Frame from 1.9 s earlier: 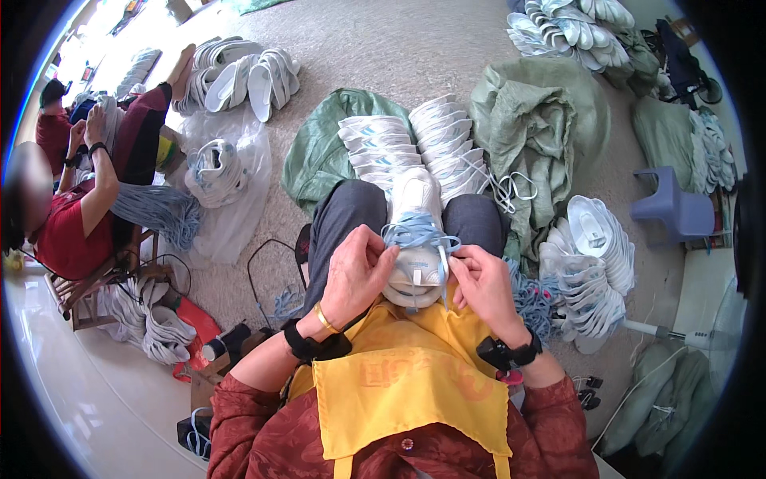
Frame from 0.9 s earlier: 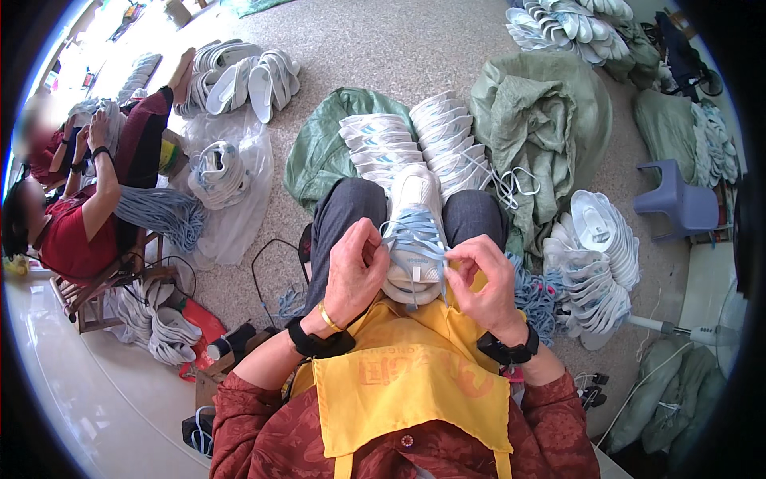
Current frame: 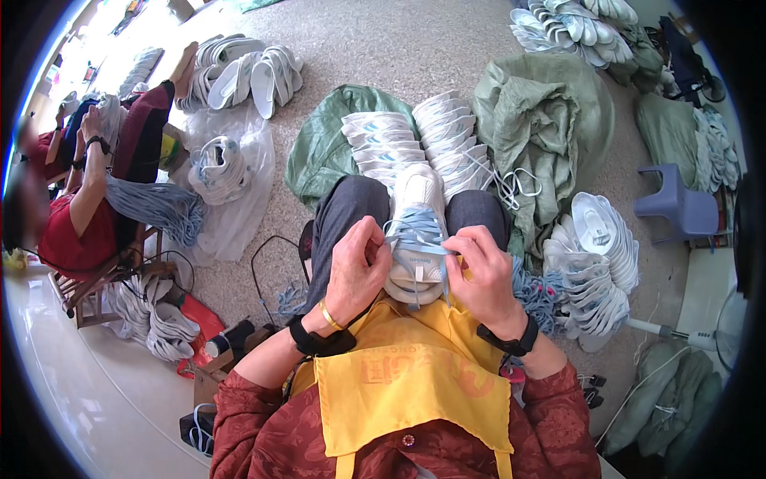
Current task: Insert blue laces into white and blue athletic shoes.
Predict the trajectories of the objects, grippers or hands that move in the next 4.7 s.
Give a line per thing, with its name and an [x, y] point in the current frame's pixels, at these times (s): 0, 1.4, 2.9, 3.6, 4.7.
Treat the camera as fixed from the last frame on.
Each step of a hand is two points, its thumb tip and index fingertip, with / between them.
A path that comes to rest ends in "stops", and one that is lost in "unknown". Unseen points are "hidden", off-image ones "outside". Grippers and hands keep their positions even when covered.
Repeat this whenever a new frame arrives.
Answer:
left hand: [383, 247]/[377, 245] [384, 245]/[377, 245] [383, 242]/[374, 240] [377, 240]/[370, 236] [393, 302]/[384, 291]
right hand: [451, 256]/[449, 246] [464, 250]/[459, 221] [457, 238]/[455, 236] [444, 244]/[448, 255] [445, 269]/[455, 261]

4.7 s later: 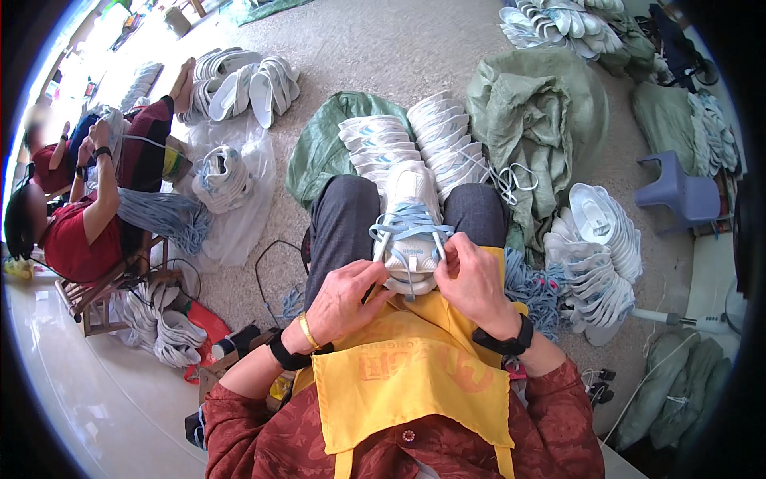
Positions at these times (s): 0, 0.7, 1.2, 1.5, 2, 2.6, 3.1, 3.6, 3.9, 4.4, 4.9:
white and blue athletic shoe: [410, 230] [368, 218] [351, 207] [354, 179] [349, 166] [412, 224] hidden hidden hidden hidden hidden
white and blue athletic shoe: hidden [419, 230] [411, 219] [412, 235] [557, 198] [604, 186] [414, 226] stops
blue shoelace: [410, 224] [334, 197] [320, 182] [344, 184] [380, 188] [417, 192] hidden hidden hidden hidden hidden
left hand: [390, 295]/[381, 283] [360, 271]/[347, 246] [348, 261]/[334, 237] [351, 235]/[334, 211] [348, 213]/[333, 196] [399, 281]/[400, 258] [402, 293]/[410, 255] [383, 268]/[371, 253] [392, 257]/[386, 242] [394, 247]/[383, 242] [384, 251]/[378, 248]
right hand: [441, 262]/[450, 252] [435, 269]/[439, 258] [414, 278]/[410, 265] [426, 270]/[436, 249] [625, 219]/[609, 208] [639, 228]/[626, 222] [436, 289]/[452, 268] [421, 294]/[430, 276] [425, 293]/[423, 273] [430, 294]/[418, 283] [431, 298]/[422, 285]

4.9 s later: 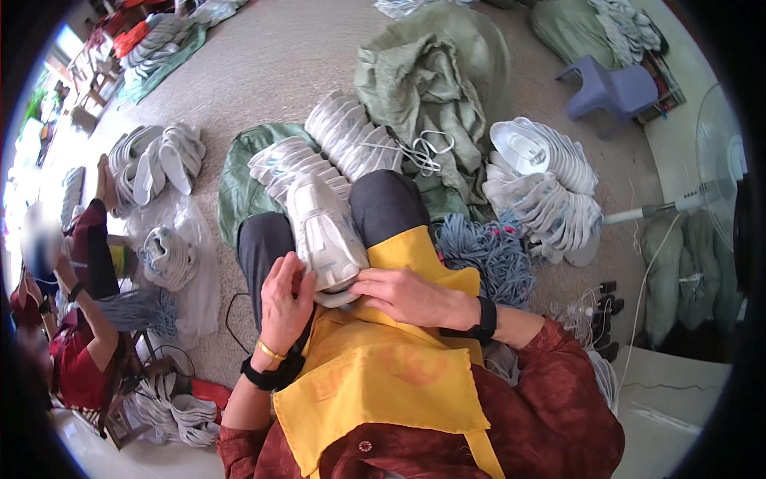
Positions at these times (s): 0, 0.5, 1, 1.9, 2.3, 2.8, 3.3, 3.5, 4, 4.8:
white and blue athletic shoe: [326, 235] [325, 240] [324, 240] [328, 238] [315, 260] [315, 260] [315, 260] [315, 260] [315, 260] [315, 241]
blue shoelace: hidden hidden [465, 237] [468, 183] [305, 238] [358, 198] [383, 211] [389, 210] [354, 257] [429, 221]
left hand: [310, 273]/[303, 273] [306, 275]/[298, 275] [306, 277]/[299, 278] [308, 269]/[299, 268] [301, 258]/[295, 220] [260, 246]/[273, 266] [227, 262]/[234, 283] [229, 264]/[237, 285] [328, 273]/[322, 276] [321, 269]/[309, 261]
right hand: [371, 299]/[357, 290] [472, 251]/[470, 251] [458, 226]/[459, 227] [460, 149]/[451, 152] [325, 235]/[310, 232] [456, 154]/[451, 158] [547, 160]/[545, 162] [560, 156]/[559, 158] [380, 223]/[367, 215] [351, 243]/[358, 234]

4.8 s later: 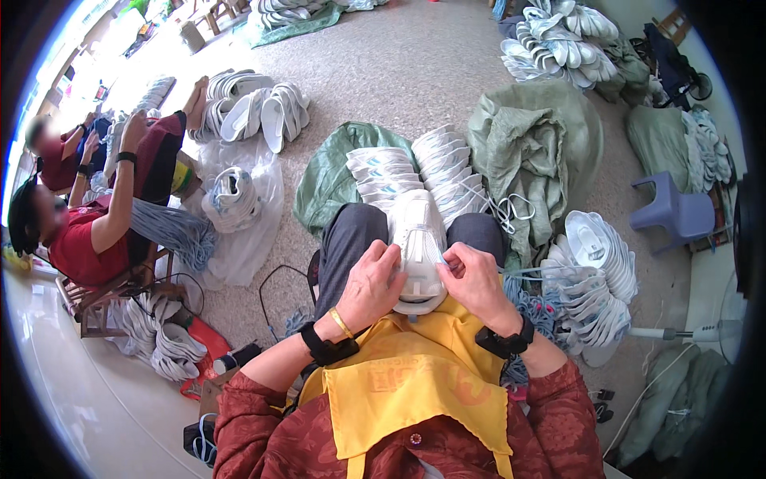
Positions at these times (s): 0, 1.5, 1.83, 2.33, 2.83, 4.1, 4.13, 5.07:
blue shoelace: [509, 272] [503, 266] [504, 262] [504, 263] [501, 262] [420, 239] [420, 239] [409, 241]
left hand: [401, 275]/[395, 264] [404, 284]/[394, 276] [404, 283]/[394, 275] [404, 254]/[401, 247] [409, 238]/[407, 233] [350, 241]/[346, 236] [351, 242]/[347, 237] [142, 239]/[141, 239]
right hand: [438, 264]/[446, 259] [436, 240]/[443, 240] [429, 242]/[432, 242] [433, 242]/[437, 239] [430, 241]/[433, 237] [455, 252]/[452, 247] [457, 252]/[454, 247] [582, 256]/[579, 251]

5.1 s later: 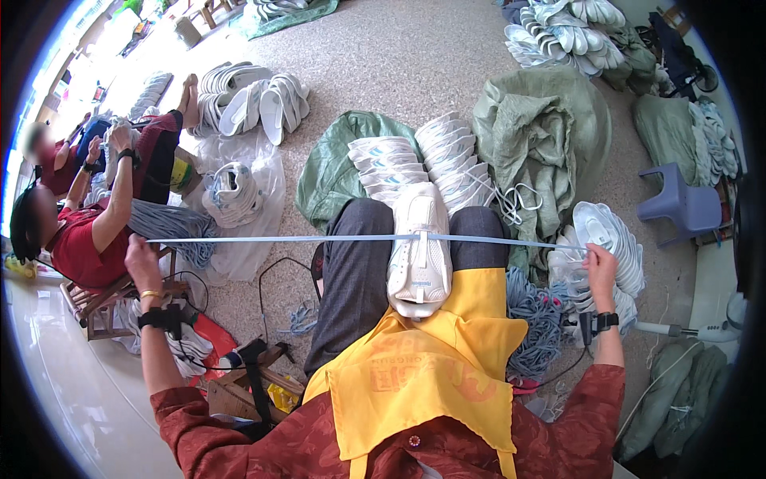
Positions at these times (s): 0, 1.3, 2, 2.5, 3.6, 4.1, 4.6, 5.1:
left hand: [142, 241]/[141, 241] [127, 265]/[128, 264] [127, 264]/[128, 262] [104, 271]/[105, 270] [95, 264]/[94, 262] [72, 254]/[71, 251] [116, 237]/[118, 239] [359, 298]/[353, 299]
right hand: [591, 249]/[587, 244] [591, 242]/[586, 234] [652, 223]/[648, 208] [665, 270]/[662, 263] [678, 320]/[683, 310] [684, 291]/[680, 291] [671, 261]/[666, 266] [472, 279]/[465, 266]

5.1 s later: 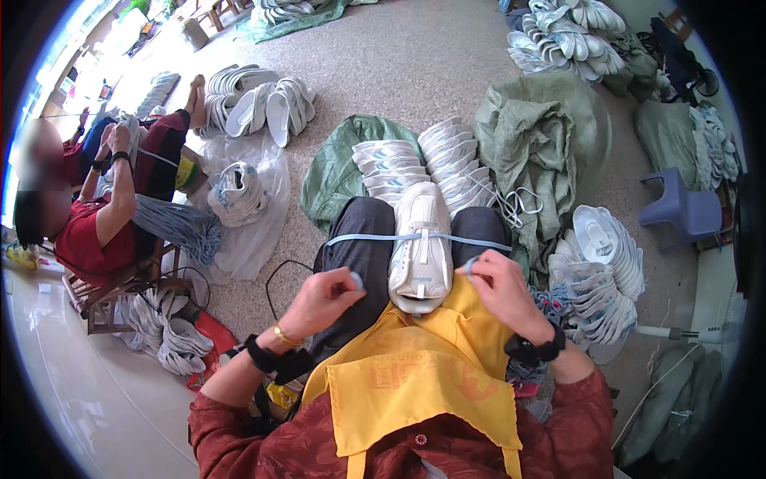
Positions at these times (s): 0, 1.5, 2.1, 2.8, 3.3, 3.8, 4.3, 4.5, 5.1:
blue shoelace: [419, 236] [423, 234] [425, 231] [430, 227] [426, 229] [425, 226] [429, 228] stops
left hand: [361, 294]/[355, 295] [402, 228]/[392, 226] [410, 225]/[401, 226] [409, 222]/[409, 220] [411, 226]/[401, 217] [411, 224]/[406, 219] [428, 243]/[410, 218] [434, 237]/[413, 212] [430, 243]/[419, 216]
right hand: [472, 277]/[466, 265] [449, 227]/[445, 220] [448, 228]/[445, 222] [447, 227]/[446, 220] [446, 226]/[456, 222] [442, 230]/[446, 221] [445, 249]/[445, 225] [447, 241]/[442, 226] [453, 242]/[444, 231]

